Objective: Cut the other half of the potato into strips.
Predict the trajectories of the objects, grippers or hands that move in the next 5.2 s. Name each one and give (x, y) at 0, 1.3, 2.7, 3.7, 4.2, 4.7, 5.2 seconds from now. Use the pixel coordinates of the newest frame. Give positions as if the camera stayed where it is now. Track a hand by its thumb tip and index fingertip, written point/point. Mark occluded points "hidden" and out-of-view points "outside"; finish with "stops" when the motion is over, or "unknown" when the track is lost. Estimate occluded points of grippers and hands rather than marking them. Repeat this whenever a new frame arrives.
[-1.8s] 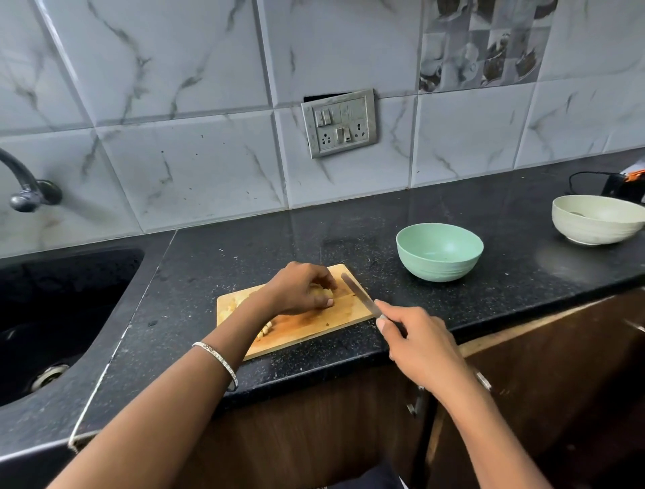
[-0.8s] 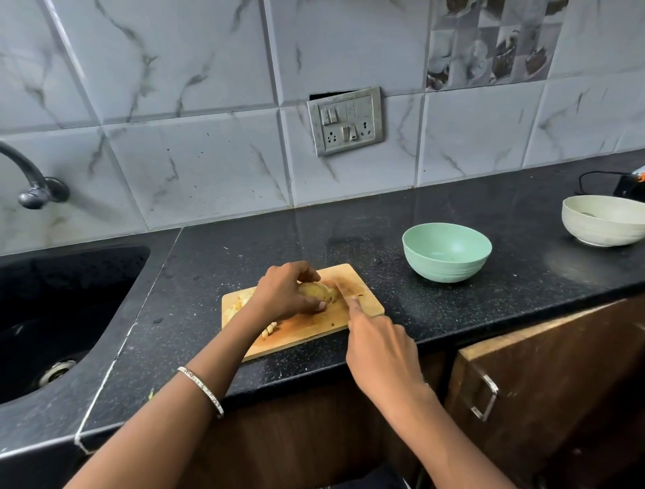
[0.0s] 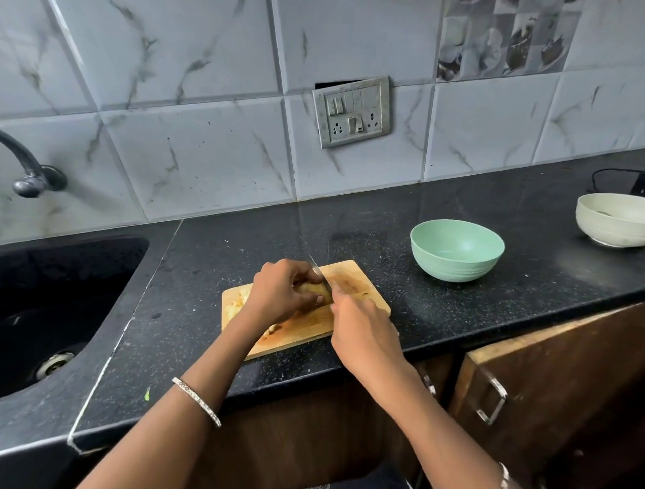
small kitchen knife: (330, 289) (333, 305) (369, 305) (350, 308) (335, 303) (321, 291) (320, 293)
left hand: (322, 297)/(320, 280) (320, 298)/(326, 275) (323, 302)/(332, 267) (340, 297)/(324, 270) (319, 304)/(311, 277) stops
right hand: (340, 306)/(335, 271) (337, 316)/(335, 283) (386, 308)/(369, 285) (357, 315)/(356, 288) (341, 308)/(340, 281) (326, 297)/(323, 274) (328, 310)/(324, 275)

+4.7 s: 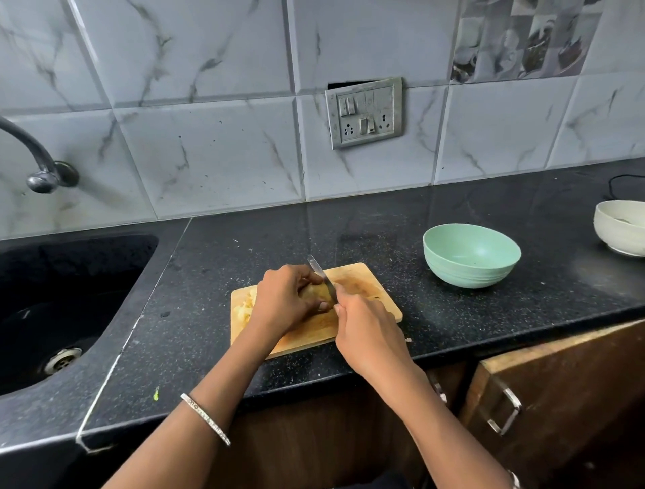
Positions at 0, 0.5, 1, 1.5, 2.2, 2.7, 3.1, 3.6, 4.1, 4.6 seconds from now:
small kitchen knife: (333, 293) (331, 296) (341, 315) (337, 311) (340, 316) (346, 324) (388, 309) (341, 306) (326, 293) (326, 300)
left hand: (326, 306)/(321, 281) (325, 304)/(321, 281) (328, 304)/(320, 280) (328, 305)/(320, 281) (322, 306)/(349, 297) (318, 302)/(339, 302) (321, 305)/(330, 269) (319, 301)/(315, 278) stops
right hand: (337, 300)/(335, 277) (339, 313)/(335, 277) (350, 331)/(343, 288) (347, 332)/(342, 288) (343, 324)/(339, 309) (354, 333)/(350, 308) (402, 313)/(383, 288) (347, 311)/(344, 283) (330, 298)/(326, 280) (335, 317)/(330, 283)

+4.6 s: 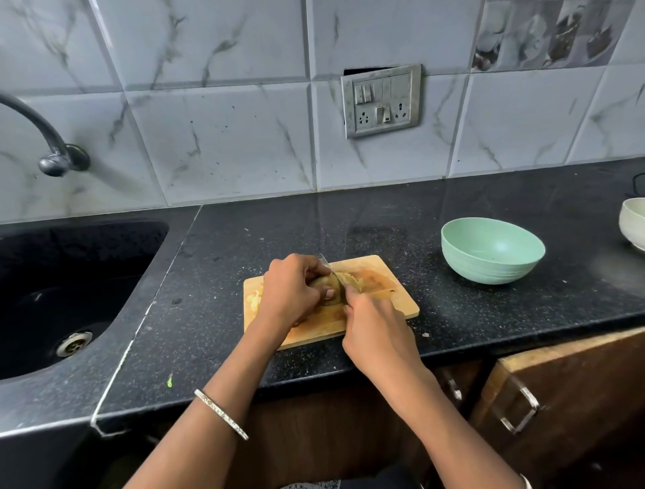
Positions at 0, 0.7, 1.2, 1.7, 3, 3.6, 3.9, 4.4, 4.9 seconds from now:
small kitchen knife: (342, 291) (351, 297) (346, 294) (347, 295) (346, 311) (380, 337) (370, 302) (344, 298) (339, 301)
right hand: (351, 309)/(346, 275) (361, 306)/(357, 283) (355, 303)/(350, 277) (355, 302)/(350, 275) (349, 319)/(345, 289) (398, 347)/(380, 318) (383, 312)/(370, 280) (352, 309)/(348, 278) (349, 319)/(345, 285)

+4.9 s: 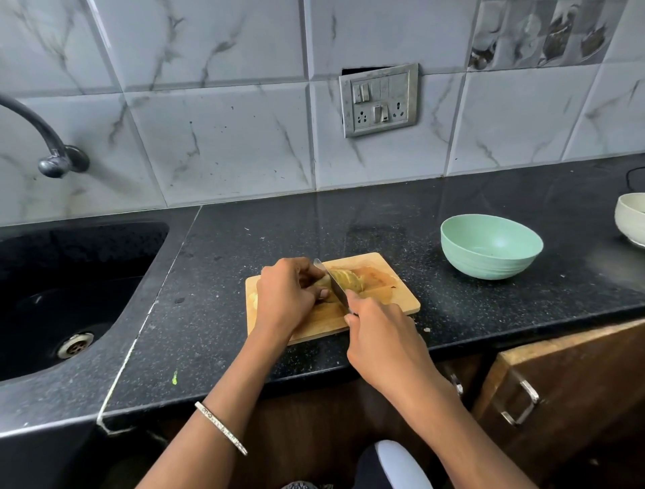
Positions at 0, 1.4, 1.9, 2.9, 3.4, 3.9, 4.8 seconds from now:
small kitchen knife: (342, 297) (342, 301) (331, 290) (348, 319) (336, 303) (326, 294) (334, 315)
left hand: (328, 290)/(324, 276) (323, 298)/(318, 281) (321, 296)/(318, 282) (322, 299)/(315, 282) (316, 295)/(314, 284) stops
right hand: (352, 315)/(347, 282) (349, 314)/(347, 277) (338, 314)/(335, 274) (359, 329)/(351, 295) (344, 315)/(342, 277) (334, 306)/(328, 278) (341, 324)/(336, 290)

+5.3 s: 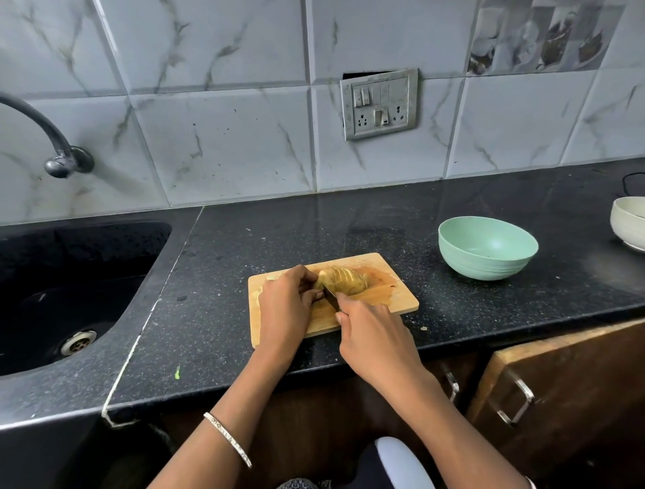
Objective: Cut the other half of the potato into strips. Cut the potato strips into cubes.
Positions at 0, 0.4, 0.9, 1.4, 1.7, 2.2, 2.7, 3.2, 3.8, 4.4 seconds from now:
small kitchen knife: (335, 303) (333, 302) (335, 306) (338, 305) (345, 302) (355, 300) (355, 297) (356, 294) (359, 290) (357, 301)
potato half: (343, 280) (343, 281) (342, 280) (344, 279) (350, 278) (359, 275) stops
left hand: (315, 292)/(318, 283) (316, 295)/(316, 281) (325, 280)/(317, 271) (342, 274)/(318, 264) (348, 273)/(327, 265) (349, 280)/(333, 266) (338, 291)/(335, 264) (338, 290)/(335, 270) stops
right hand: (340, 309)/(334, 288) (337, 309)/(337, 281) (335, 309)/(341, 305) (340, 314)/(354, 289) (348, 310)/(361, 289) (356, 307)/(370, 282) (358, 301)/(370, 284) (356, 293)/(367, 284) (361, 291)/(370, 288) (358, 304)/(368, 295)

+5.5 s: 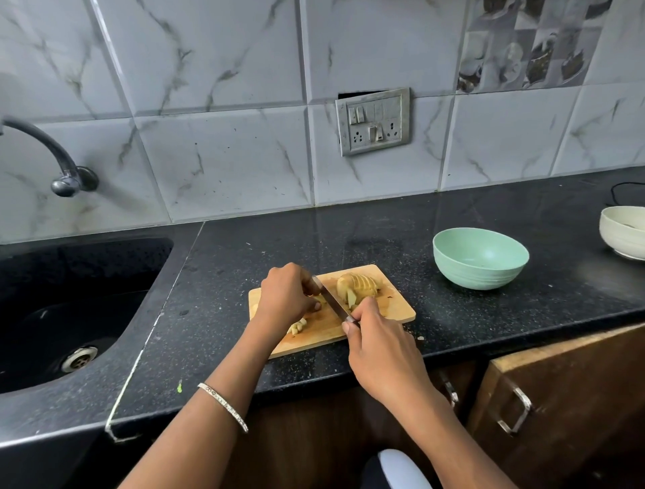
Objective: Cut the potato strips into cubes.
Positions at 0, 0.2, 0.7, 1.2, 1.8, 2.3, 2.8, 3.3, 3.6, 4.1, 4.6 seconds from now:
small kitchen knife: (344, 315) (343, 315) (341, 321) (339, 316) (336, 324) (337, 319) (335, 318) (330, 326) (351, 316) (338, 319) (322, 332)
left hand: (319, 303)/(318, 290) (318, 301)/(318, 291) (318, 300)/(318, 292) (315, 301)/(315, 292) (316, 301)/(315, 296) (308, 302)/(308, 291) (306, 302)/(309, 295) (296, 300)/(300, 301) (287, 296)/(298, 295) (282, 292)/(286, 289) (290, 297)/(289, 293)
right hand: (346, 316)/(354, 314) (345, 316)/(351, 310) (343, 330)/(347, 323) (341, 320)/(345, 314) (337, 332)/(342, 323) (339, 324)/(346, 323) (335, 324)/(343, 323) (333, 337)/(335, 316) (351, 320)/(358, 314) (339, 321)/(348, 312) (323, 334)/(329, 331)

